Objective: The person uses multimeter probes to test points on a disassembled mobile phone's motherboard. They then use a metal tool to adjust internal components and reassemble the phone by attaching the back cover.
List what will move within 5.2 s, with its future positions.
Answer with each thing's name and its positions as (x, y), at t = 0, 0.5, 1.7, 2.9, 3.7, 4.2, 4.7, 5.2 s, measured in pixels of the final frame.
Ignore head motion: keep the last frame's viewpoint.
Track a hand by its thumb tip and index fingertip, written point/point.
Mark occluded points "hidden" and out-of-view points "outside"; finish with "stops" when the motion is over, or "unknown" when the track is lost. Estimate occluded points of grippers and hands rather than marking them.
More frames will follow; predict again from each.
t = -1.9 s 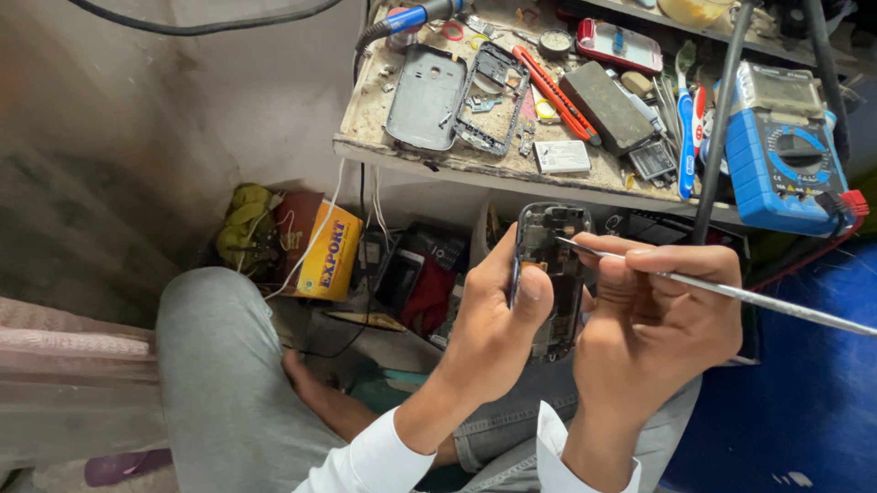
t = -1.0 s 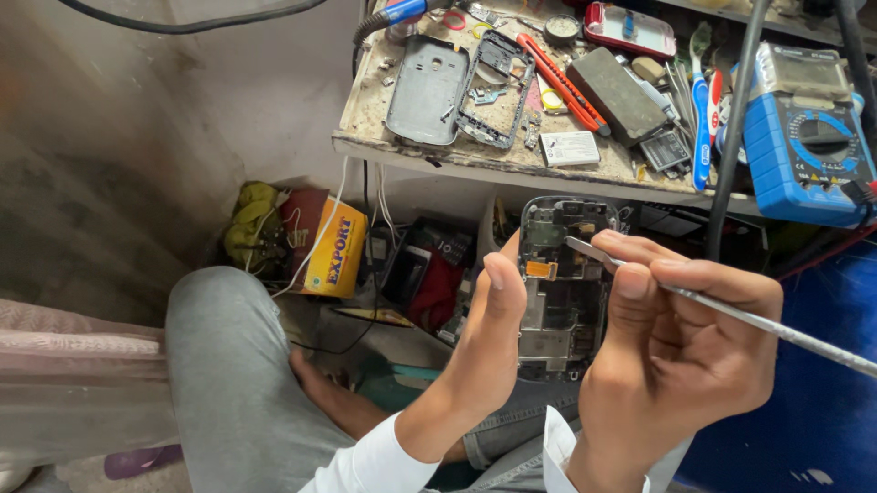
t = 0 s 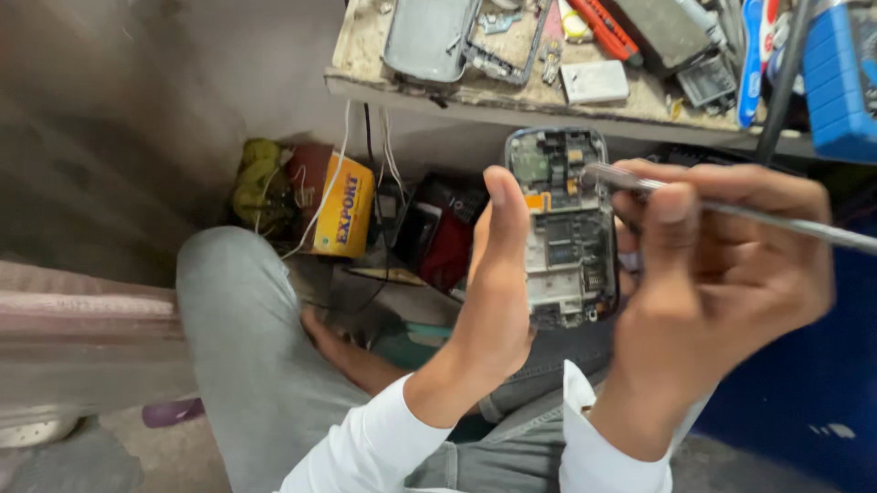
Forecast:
opened phone body with exposed motherboard: (565, 227) (535, 217) (534, 219) (554, 219) hidden hidden (427, 190) (519, 166)
metal spudger tool: (740, 212) hidden (715, 337) hidden outside outside (602, 468) (760, 305)
left hand: (490, 190)/(573, 215) (450, 177)/(574, 212) (458, 183)/(573, 215) (496, 166)/(573, 188) unknown
right hand: (670, 186)/(695, 201) (717, 221)/(708, 209) (643, 249)/(655, 227) (601, 222)/(585, 229) outside/(483, 488) outside (595, 453)/(580, 445) (812, 302)/(736, 302)

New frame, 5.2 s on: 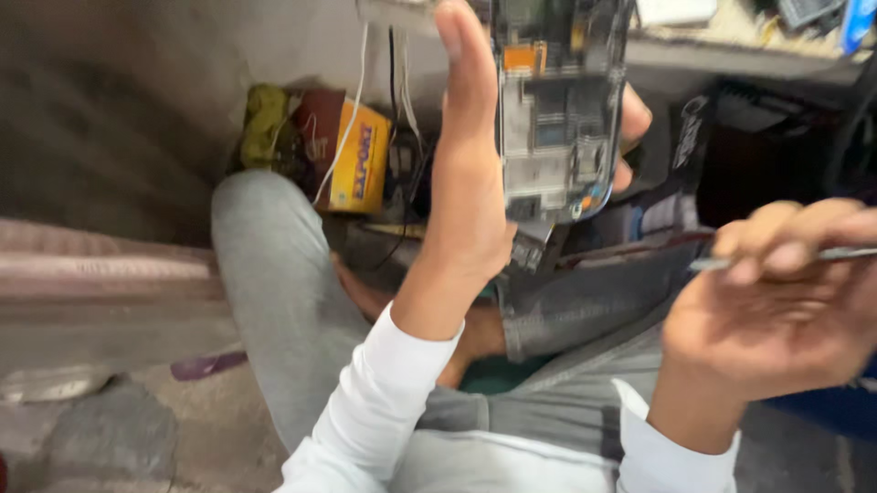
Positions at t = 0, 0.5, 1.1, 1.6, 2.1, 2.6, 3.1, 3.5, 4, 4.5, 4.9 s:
opened phone body with exposed motherboard: (559, 96) (574, 117) (439, 74) (359, 67) (395, 69) (497, 85) (492, 124) (512, 112) (509, 98) (608, 156) (641, 174)
metal spudger tool: (829, 255) outside outside outside outside outside stops
black phone mid-frame: outside outside outside outside outside (667, 89) (485, 119) (507, 113) (509, 102) (601, 162) (630, 183)
left hand: (438, 43)/(608, 113) (477, 58)/(617, 88) (311, 36)/(467, 16) (258, 1)/(372, 6) outside/(414, 6) (431, 38)/(520, 30) (444, 90)/(494, 70) (412, 99)/(542, 47) (417, 94)/(542, 38) (617, 136)/(616, 133) (637, 199)/(630, 182)
right hand: (874, 259)/(784, 261) outside/(860, 126) (779, 39)/(816, 6) outside outside (690, 56)/(756, 19) (513, 206)/(564, 94) (528, 206)/(557, 125) (511, 190)/(540, 87) (685, 111)/(693, 84) (748, 98)/(737, 112)

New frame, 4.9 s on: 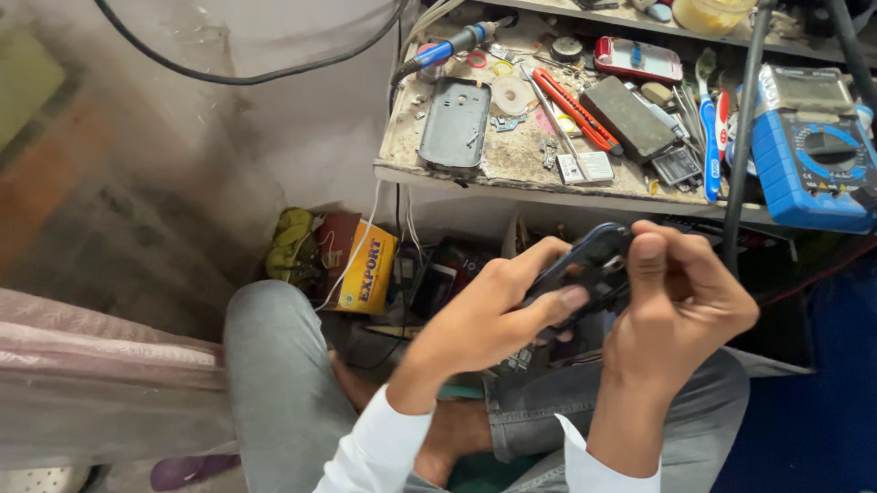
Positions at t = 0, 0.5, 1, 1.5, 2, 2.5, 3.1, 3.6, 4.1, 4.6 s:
opened phone body with exposed motherboard: (578, 277) (582, 270) (558, 254) (577, 270) (583, 271) (586, 262) (438, 195) (297, 225) (336, 227) (386, 234)
black phone mid-frame: (578, 279) (582, 276) (558, 258) (577, 274) (583, 275) (586, 267) (439, 195) (300, 224) (338, 226) (387, 233)
dark blue phone back cover with grey inside: (455, 123) (455, 123) (455, 123) (455, 123) (455, 123) (455, 123) (455, 123) (450, 130) (536, 91) (609, 107)
left hand: (575, 296)/(572, 282) (551, 282)/(542, 260) (536, 265)/(523, 241) (557, 287)/(553, 256) (560, 289)/(554, 271) (539, 260)/(528, 246) (397, 209)/(397, 231) (222, 203)/(253, 192) (266, 196)/(299, 190) (315, 197)/(355, 158)
right hand: (641, 228)/(639, 235) (652, 223)/(649, 220) (604, 245)/(603, 246) (588, 260)/(594, 250) (644, 258)/(632, 242) (630, 253)/(652, 242) (576, 208)/(590, 191) (438, 180)/(442, 174) (574, 92)/(568, 101) (657, 158)/(656, 156)

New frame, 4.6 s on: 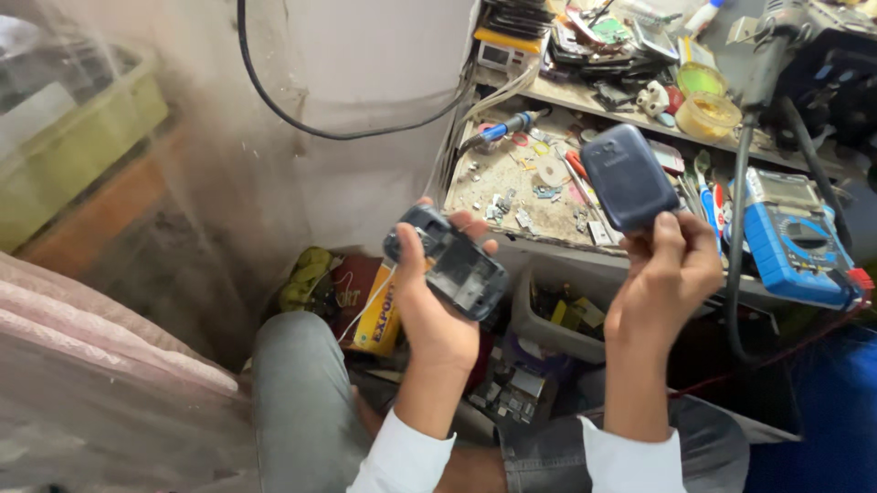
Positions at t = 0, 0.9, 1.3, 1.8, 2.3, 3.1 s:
opened phone body with exposed motherboard: (447, 263) (511, 309) (499, 272) (495, 270) (525, 278) (582, 301)
black phone mid-frame: (447, 263) (513, 312) hidden hidden hidden hidden
dark blue phone back cover with grey inside: (629, 178) (513, 270) (500, 265) (497, 264) (533, 270) (589, 293)
left hand: (398, 227)/(425, 200) (497, 252)/(499, 218) (453, 252)/(492, 210) (421, 252)/(495, 208) (492, 248)/(510, 216) (575, 300)/(585, 264)
right hand: (668, 220)/(667, 219) (573, 284)/(568, 278) (506, 315)/(519, 266) (504, 317)/(511, 267) (541, 306)/(545, 270) (600, 308)/(603, 283)

